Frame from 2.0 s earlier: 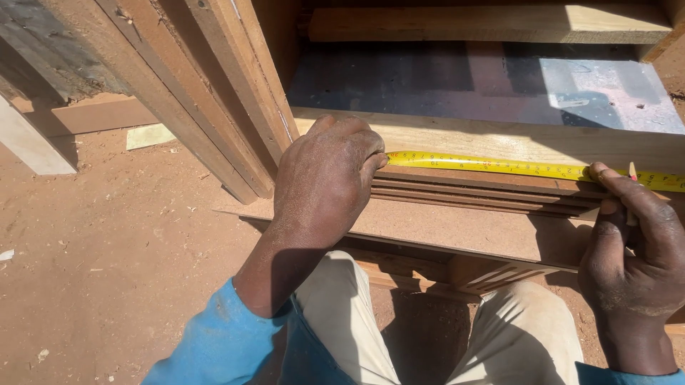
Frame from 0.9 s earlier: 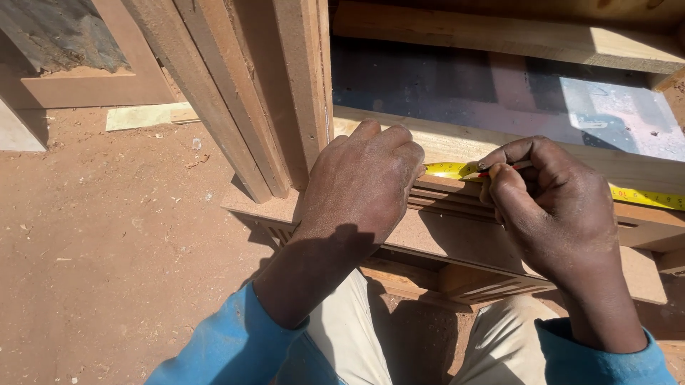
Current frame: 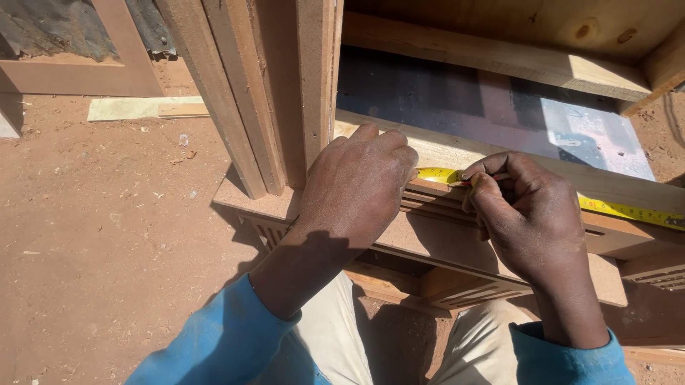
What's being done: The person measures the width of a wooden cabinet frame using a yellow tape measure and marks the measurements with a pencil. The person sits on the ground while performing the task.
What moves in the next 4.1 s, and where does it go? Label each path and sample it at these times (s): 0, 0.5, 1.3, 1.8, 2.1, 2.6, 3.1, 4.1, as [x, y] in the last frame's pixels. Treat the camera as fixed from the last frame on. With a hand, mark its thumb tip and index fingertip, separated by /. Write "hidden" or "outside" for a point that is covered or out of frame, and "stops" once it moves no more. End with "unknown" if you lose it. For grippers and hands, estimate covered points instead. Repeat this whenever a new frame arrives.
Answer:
yellow tape measure: [441, 175] [449, 175] [439, 363] [459, 290] [494, 252] [473, 214] [477, 211] [528, 229]
short red pencil: [471, 182] [462, 202] hidden hidden hidden hidden hidden hidden
left hand: [388, 170]/[398, 177] [415, 169]/[396, 179] [449, 311]/[450, 304] [327, 197]/[356, 213] [355, 174]/[378, 218] [351, 165]/[376, 204] [353, 166]/[375, 207] [440, 219]/[446, 207]
right hand: [478, 175]/[467, 184] [475, 194]/[466, 207] [456, 337]/[417, 306] [539, 330]/[530, 346] [564, 285]/[555, 289] [585, 242]/[574, 238] [591, 242]/[578, 238] [653, 265]/[637, 258]

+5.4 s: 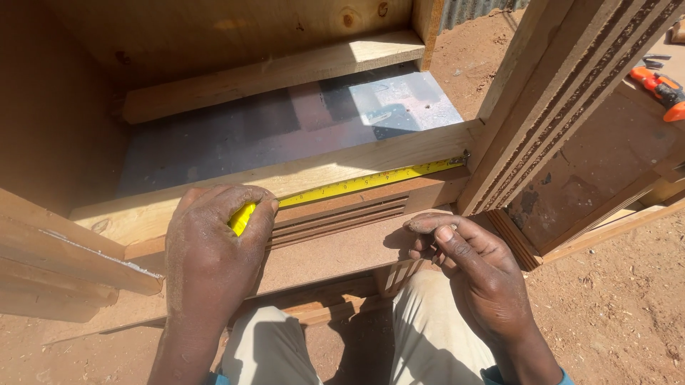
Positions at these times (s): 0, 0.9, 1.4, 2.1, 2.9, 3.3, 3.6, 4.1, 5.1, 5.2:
short red pencil: hidden [464, 190] [439, 177] [434, 174] [432, 176] stops
right hand: [443, 230]/[417, 227] [471, 195]/[462, 185] [463, 179]/[444, 177] [459, 176]/[442, 174] [458, 175]/[440, 175] [456, 175]/[439, 173] stops

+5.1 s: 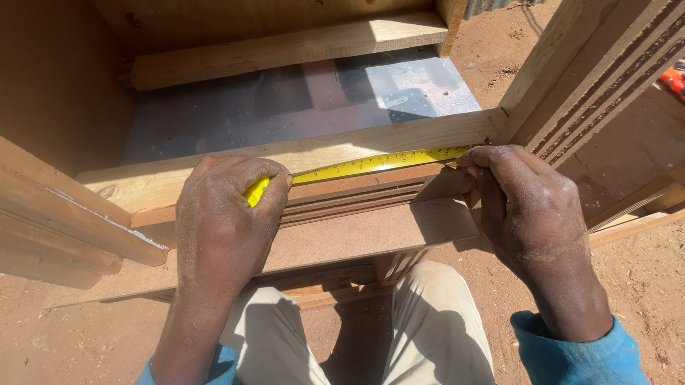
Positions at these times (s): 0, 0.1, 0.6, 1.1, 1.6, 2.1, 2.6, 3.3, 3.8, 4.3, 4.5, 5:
yellow tape measure: [351, 168] [353, 167] [352, 168] [358, 167] [359, 166] [359, 165] [359, 167] [360, 162] [363, 164] [360, 171] [360, 171] [339, 151]
short red pencil: [456, 166] [453, 165] [454, 166] [456, 165] [453, 226] [460, 162] [456, 164] [470, 177] [501, 238] [475, 221] [461, 227] [446, 241]
left hand: [276, 179]/[287, 193] [275, 179]/[288, 192] [277, 177]/[289, 189] [276, 178]/[289, 194] [278, 179]/[290, 192] [274, 179]/[288, 194] [277, 177]/[289, 191] [277, 177]/[290, 192] [281, 175]/[287, 182] [277, 177]/[287, 188] [278, 176]/[286, 185] [250, 167]/[267, 176]
right hand: [481, 164]/[464, 164] [479, 162]/[465, 163] [478, 161]/[466, 163] [482, 162]/[469, 164] [472, 233]/[458, 227] [483, 166]/[473, 162] [477, 165]/[467, 162] [487, 183]/[477, 184] [485, 238]/[480, 234] [488, 225]/[475, 217] [475, 232]/[462, 224] [460, 246]/[447, 237]

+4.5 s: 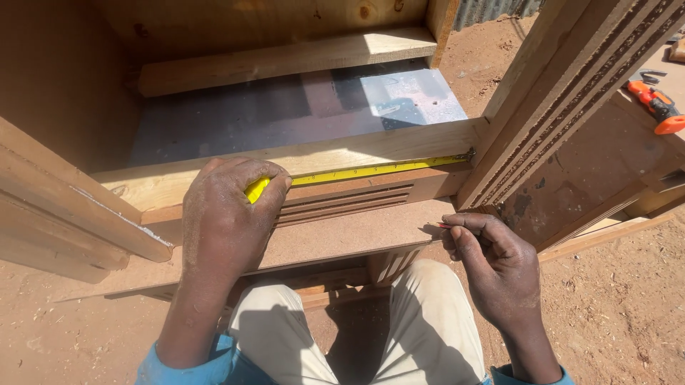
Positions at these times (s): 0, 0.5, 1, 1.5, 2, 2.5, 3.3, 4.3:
yellow tape measure: [353, 173] [334, 155] [332, 159] [332, 160] [330, 162] [231, 183] [324, 173] [281, 182]
short red pencil: [446, 226] [432, 238] [422, 239] [408, 242] [379, 216] [382, 214] [353, 160] [354, 159]
left hand: [278, 178]/[286, 186] [254, 169]/[268, 178] [253, 169]/[266, 174] [255, 167]/[266, 174] [252, 168]/[264, 173] [210, 179]/[219, 187] [304, 167]/[312, 175] [230, 185]/[235, 190]
right hand: [459, 230]/[447, 223] [446, 243]/[434, 235] [433, 243]/[421, 237] [424, 246]/[412, 240] [394, 218]/[383, 211] [394, 216]/[385, 209] [363, 164]/[352, 158] [366, 160]/[363, 164]

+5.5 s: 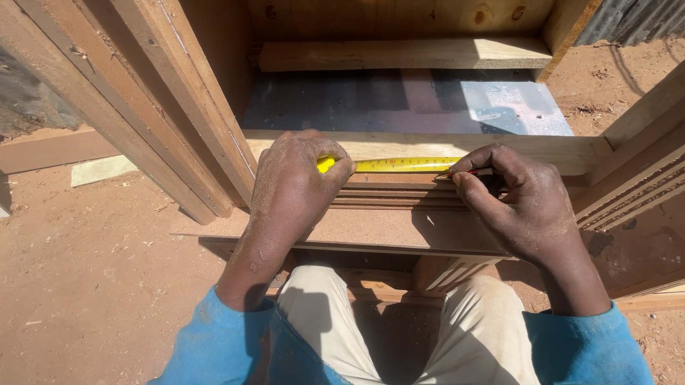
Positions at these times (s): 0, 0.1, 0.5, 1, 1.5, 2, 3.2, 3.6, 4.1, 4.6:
short red pencil: [469, 173] [461, 172] [455, 174] [448, 173] [423, 174] [420, 175] [428, 175] [424, 173] [466, 152] [599, 163]
right hand: [463, 174]/[462, 175] [460, 175]/[457, 175] [460, 174]/[459, 174] [459, 175]/[457, 174] [433, 176]/[430, 174] [429, 176]/[427, 175] [440, 176]/[436, 174] [437, 174]/[430, 174] [478, 151]/[475, 148] [598, 160]/[601, 159]

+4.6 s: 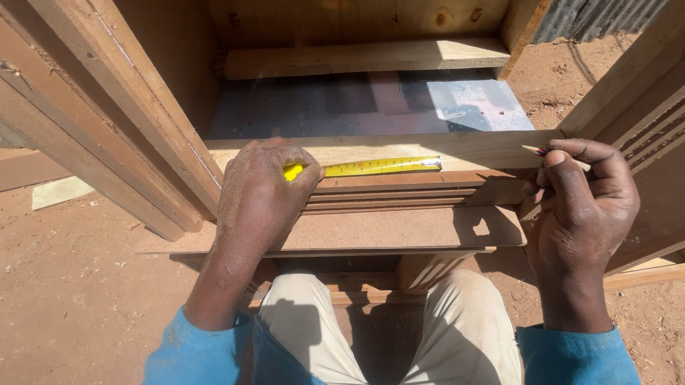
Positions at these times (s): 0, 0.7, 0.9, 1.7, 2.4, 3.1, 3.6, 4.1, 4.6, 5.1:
yellow tape measure: [364, 167] [373, 164] [410, 158] [475, 160] [473, 162] [462, 159] [460, 161] [460, 161] [455, 95] [458, 102]
short red pencil: [551, 156] [580, 197] [590, 206] [599, 215] [541, 182] [516, 168] [514, 167] [511, 170] [509, 159] [505, 163]
left hand: [313, 164]/[320, 174] [328, 163]/[327, 173] [369, 155]/[366, 163] [423, 154]/[423, 161] [425, 154]/[424, 159] [423, 153]/[426, 158] [419, 155]/[425, 161] [421, 152]/[424, 157] [403, 117]/[408, 122] [405, 119]/[411, 122]
right hand: [550, 153]/[553, 152] [602, 197]/[597, 191] [612, 205]/[605, 198] [621, 223]/[607, 209] [553, 188]/[546, 178] [537, 169]/[524, 166] [537, 171]/[521, 168] [534, 168]/[521, 167] [528, 158]/[517, 161] [532, 163]/[516, 164]

